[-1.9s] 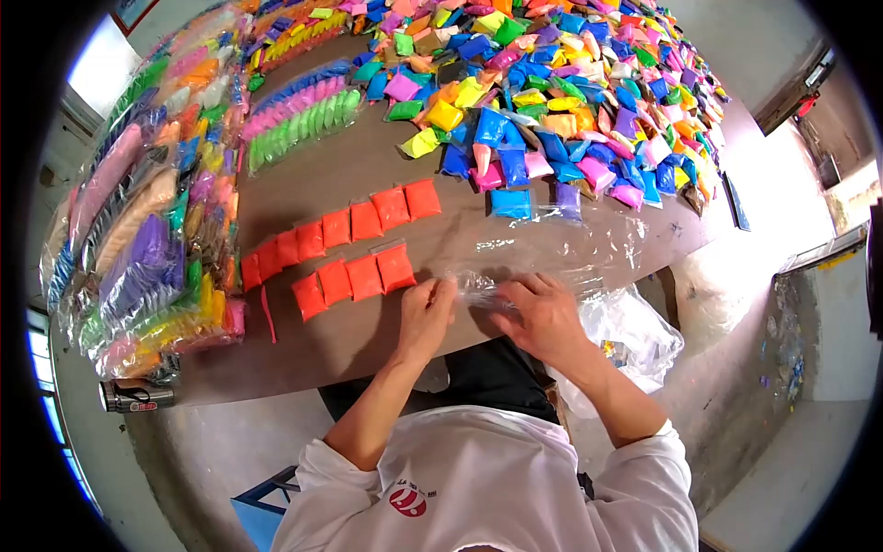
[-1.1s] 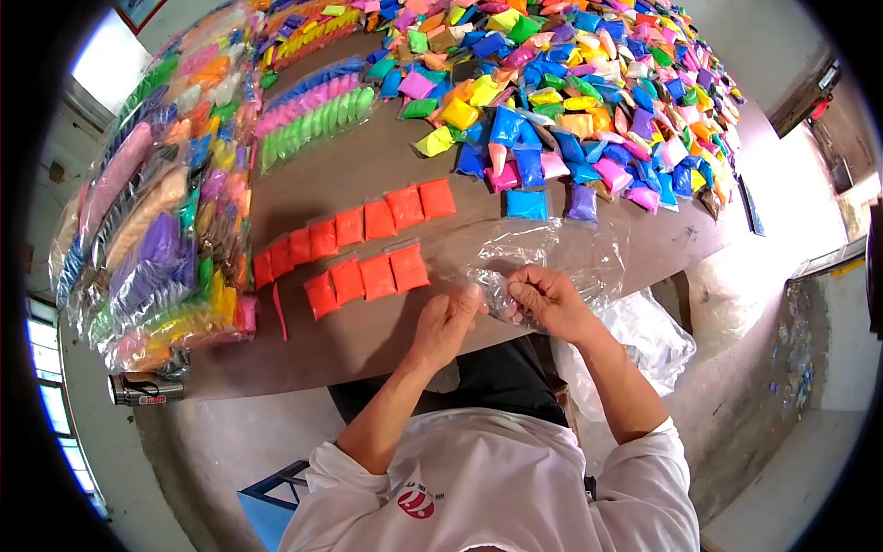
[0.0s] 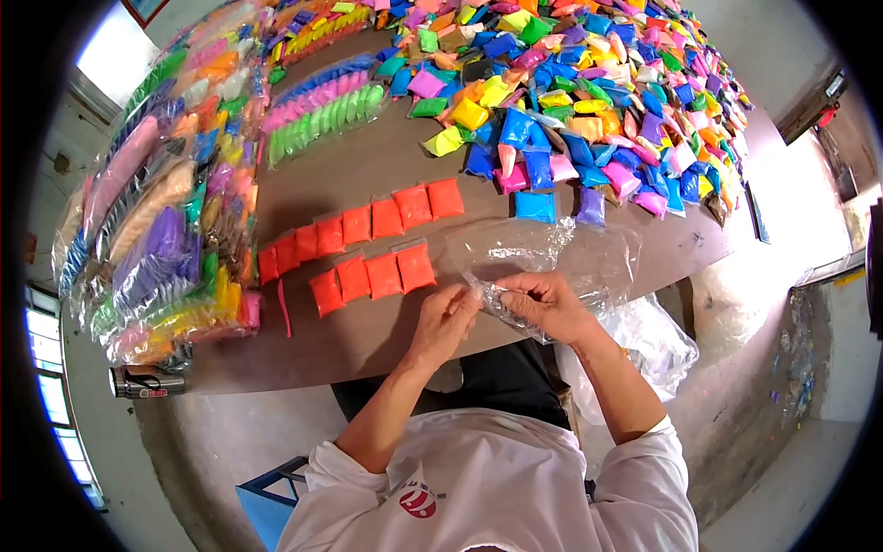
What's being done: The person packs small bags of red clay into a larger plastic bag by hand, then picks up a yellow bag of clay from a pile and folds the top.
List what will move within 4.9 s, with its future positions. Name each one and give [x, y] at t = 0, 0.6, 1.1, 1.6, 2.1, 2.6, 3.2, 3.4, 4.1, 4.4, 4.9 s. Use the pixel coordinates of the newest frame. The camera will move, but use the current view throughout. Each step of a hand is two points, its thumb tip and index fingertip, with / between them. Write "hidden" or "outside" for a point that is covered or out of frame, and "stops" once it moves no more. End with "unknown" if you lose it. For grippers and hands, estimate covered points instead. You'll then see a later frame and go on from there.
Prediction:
clear plastic bag: [549, 269] [551, 271] [550, 271] [558, 280] [546, 299] [546, 290] [547, 279] [539, 280] [522, 290] [554, 282] [549, 267]
left hand: [477, 289]/[480, 308] [466, 288]/[468, 301] [457, 280]/[467, 301] [477, 288]/[479, 291] [465, 282]/[477, 294] [455, 289]/[458, 294] [453, 289]/[460, 296] [461, 293]/[462, 295] [466, 287]/[468, 288] [466, 289]/[466, 289] [463, 288]/[466, 300]
right hand: [501, 300]/[492, 295] [501, 312]/[488, 306] [474, 314]/[473, 313] [467, 332]/[471, 321] [574, 346]/[590, 308] [471, 336]/[453, 305] [505, 340]/[501, 330] [496, 305]/[504, 274] [516, 307]/[530, 288] [478, 338]/[475, 312] [482, 339]/[468, 336]

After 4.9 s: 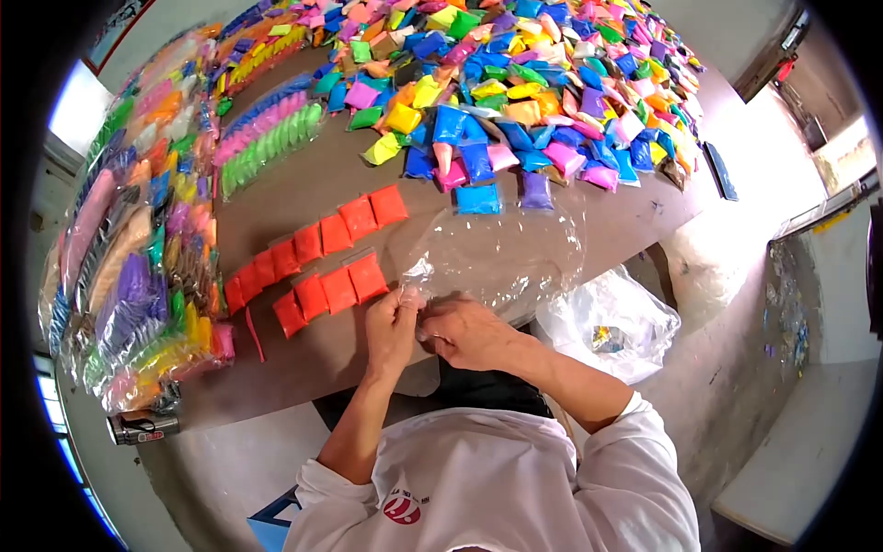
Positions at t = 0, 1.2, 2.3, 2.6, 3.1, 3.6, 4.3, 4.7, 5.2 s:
clear plastic bag: [497, 258] [493, 264] [479, 269] [479, 269] [469, 279] [505, 267] [504, 271] [504, 264] [503, 254]
red clay packet: [367, 277] [367, 277] [367, 277] [367, 277] [367, 277] [363, 280] [343, 289] [342, 288] [466, 268]
red clay packet: [338, 290] [338, 290] [338, 290] [338, 290] [338, 290] [338, 290] [345, 304] [328, 319] [453, 281]
left hand: [413, 291]/[420, 302] [408, 290]/[415, 305] [414, 293]/[411, 300] [414, 289]/[413, 296] [420, 286]/[422, 303] [451, 307]/[444, 303] [446, 305]/[438, 302] [423, 289]/[420, 282] [417, 281]/[431, 293]
right hand: [440, 339]/[425, 338] [445, 354]/[426, 341] [434, 341]/[425, 327] [442, 336]/[424, 315] [420, 342]/[413, 326] [362, 283]/[349, 262] [343, 304]/[326, 273] [330, 332]/[302, 273] [453, 279]/[471, 251]

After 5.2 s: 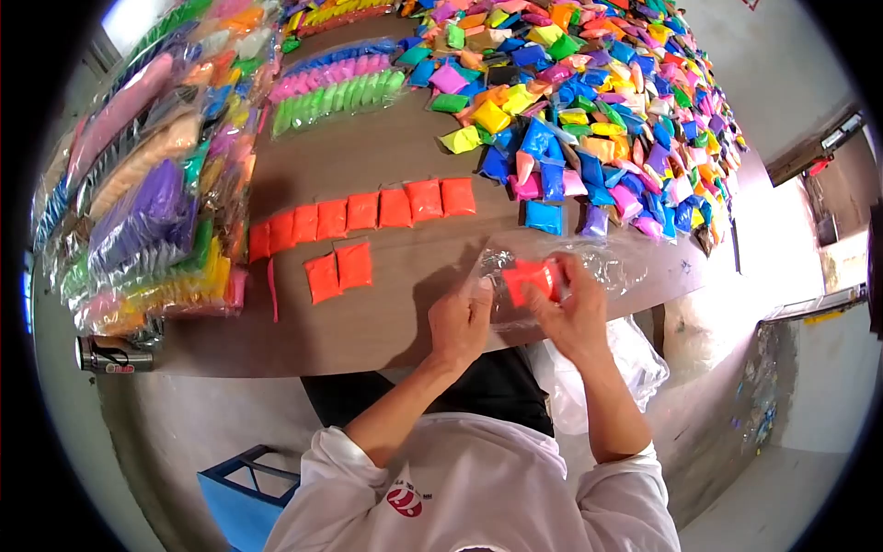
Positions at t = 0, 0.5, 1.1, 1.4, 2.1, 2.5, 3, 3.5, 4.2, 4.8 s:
clear plastic bag: [568, 276] [562, 286] [559, 281] [556, 281] [554, 289] [559, 281] [548, 291] [566, 282] [550, 281] [539, 295]
red clay packet: [533, 280] [508, 307] [506, 305] [504, 312] hidden hidden hidden hidden [491, 317] [498, 318]
red clay packet: [521, 290] [498, 309] [498, 308] [497, 318] hidden hidden hidden hidden [503, 314] [507, 316]
red clay packet: [355, 265] [355, 265] [355, 265] [355, 265] [351, 267] [364, 274] [327, 283] [498, 317] [530, 303] [528, 308]
red clay packet: [323, 277] [323, 277] [323, 277] [323, 277] [323, 277] [323, 277] [324, 299] [482, 333] [518, 310] [517, 316]
left hand: [483, 280]/[486, 295] [483, 279]/[482, 290] [491, 282]/[486, 287] [496, 289]/[486, 292] [509, 299]/[500, 301] [506, 291]/[495, 295] [505, 293]/[500, 309] [495, 303]/[485, 296] stops
right hand: [528, 288]/[548, 266] [497, 330]/[510, 287] [494, 329]/[507, 285] [503, 334]/[509, 291] [355, 273]/[347, 251] [361, 281]/[362, 250] [323, 285]/[316, 262] [480, 346]/[499, 301] [531, 326]/[537, 298] [497, 189]/[501, 187]

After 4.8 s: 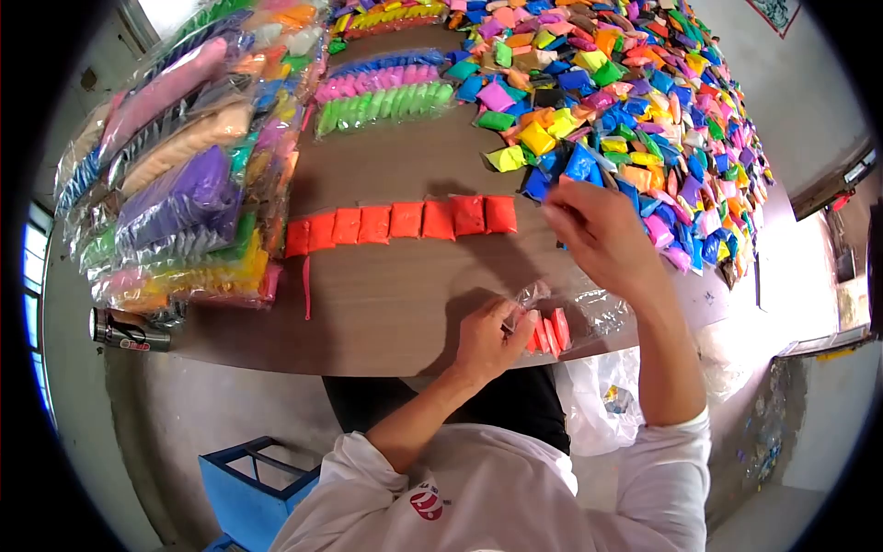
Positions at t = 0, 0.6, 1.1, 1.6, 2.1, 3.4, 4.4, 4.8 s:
clear plastic bag: [574, 316] [567, 312] [555, 311] [575, 317] [582, 313] [584, 318] [566, 317] [550, 334]
red clay packet: [499, 214] [512, 226] [469, 227] [605, 249] [592, 316] [592, 319] [586, 332] hidden
red clay packet: [468, 215] [468, 215] [463, 214] [589, 263] [577, 319] [577, 327] [575, 332] hidden
right hand: [550, 213]/[553, 211] [517, 233]/[519, 209] [474, 228]/[471, 201] [602, 273]/[606, 229] [581, 330]/[596, 295] [582, 351]/[591, 312] [505, 217]/[505, 207] [436, 218]/[423, 192]

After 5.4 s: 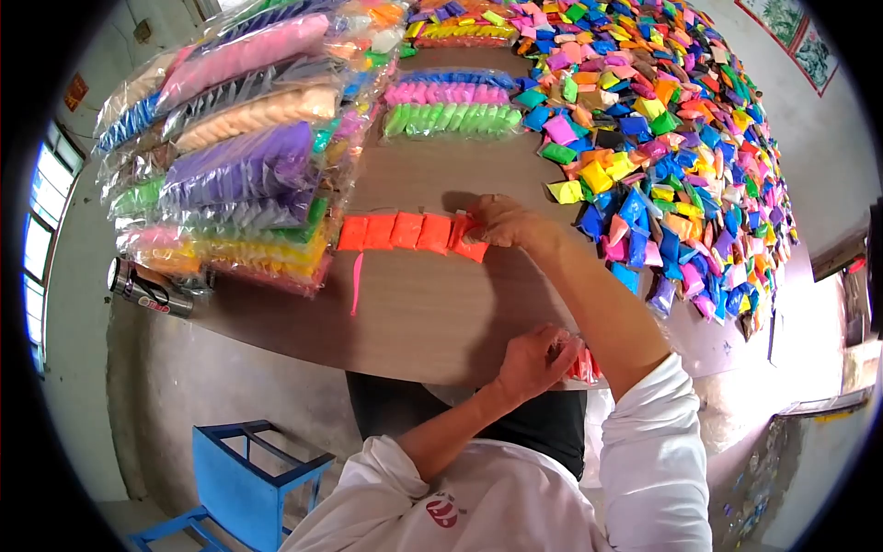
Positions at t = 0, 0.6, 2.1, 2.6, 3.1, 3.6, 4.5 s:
clear plastic bag: [585, 359] [621, 342] [615, 354] [578, 363] [574, 366] [645, 338] [621, 350]
red clay packet: [470, 241] [676, 341] [640, 359] hidden hidden hidden [642, 359]
red clay packet: [459, 232] [662, 354] [623, 362] hidden hidden hidden [632, 363]
red clay packet: [435, 233] [435, 233] [435, 233] [435, 233] [448, 226] [419, 237] [677, 349]
red clay packet: [407, 230] [407, 230] [407, 230] [407, 230] [407, 230] [411, 246] [667, 357]
right hand: [465, 247]/[470, 222] [671, 352]/[677, 326] [721, 302]/[701, 296] [441, 221]/[451, 209] [438, 232]/[449, 204] [411, 244]/[429, 215] [670, 356]/[685, 346]

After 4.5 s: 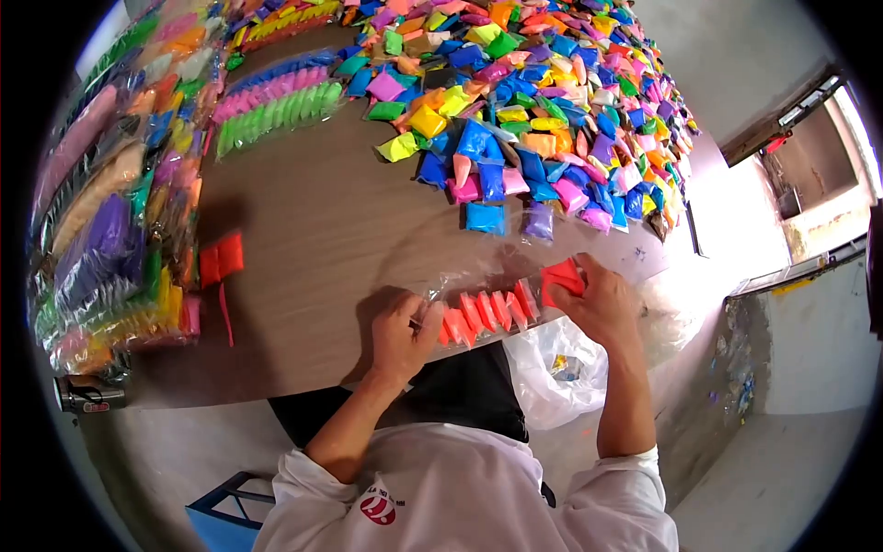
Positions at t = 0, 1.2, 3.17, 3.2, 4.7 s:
red clay packet: [566, 277] [546, 288] [540, 295] [537, 297] [545, 289]
red clay packet: [555, 290] [536, 295] [527, 303] [524, 305] [534, 299]
red clay packet: [230, 254] [230, 254] [220, 266] [223, 268] [572, 283]
red clay packet: [210, 265] [210, 265] [209, 270] [212, 270] [561, 287]
left hand: [440, 307]/[427, 312] [436, 307]/[424, 313] [434, 321]/[443, 311] [426, 321]/[438, 317] [438, 307]/[429, 311]
right hand: [556, 289]/[574, 272] [539, 321]/[542, 265] [223, 267]/[218, 244] [224, 269]/[219, 247] [572, 296]/[578, 284]

